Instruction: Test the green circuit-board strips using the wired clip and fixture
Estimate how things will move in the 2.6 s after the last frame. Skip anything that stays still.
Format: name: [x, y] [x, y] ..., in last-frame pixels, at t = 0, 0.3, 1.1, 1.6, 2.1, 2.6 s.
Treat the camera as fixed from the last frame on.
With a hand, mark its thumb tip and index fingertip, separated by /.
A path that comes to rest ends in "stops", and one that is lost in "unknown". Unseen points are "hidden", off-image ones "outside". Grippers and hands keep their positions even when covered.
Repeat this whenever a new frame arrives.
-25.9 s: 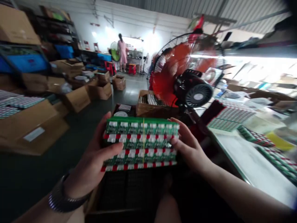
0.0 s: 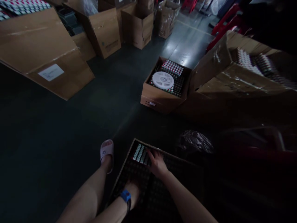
banded stack of green circuit boards: [142, 154] [139, 154] [162, 210] [153, 202] [150, 165] [147, 160]
right hand: [147, 166]/[147, 149] [144, 163]/[143, 147] [168, 219]/[162, 179] [187, 202]/[169, 180] [160, 171]/[161, 161] [154, 163]/[153, 160]

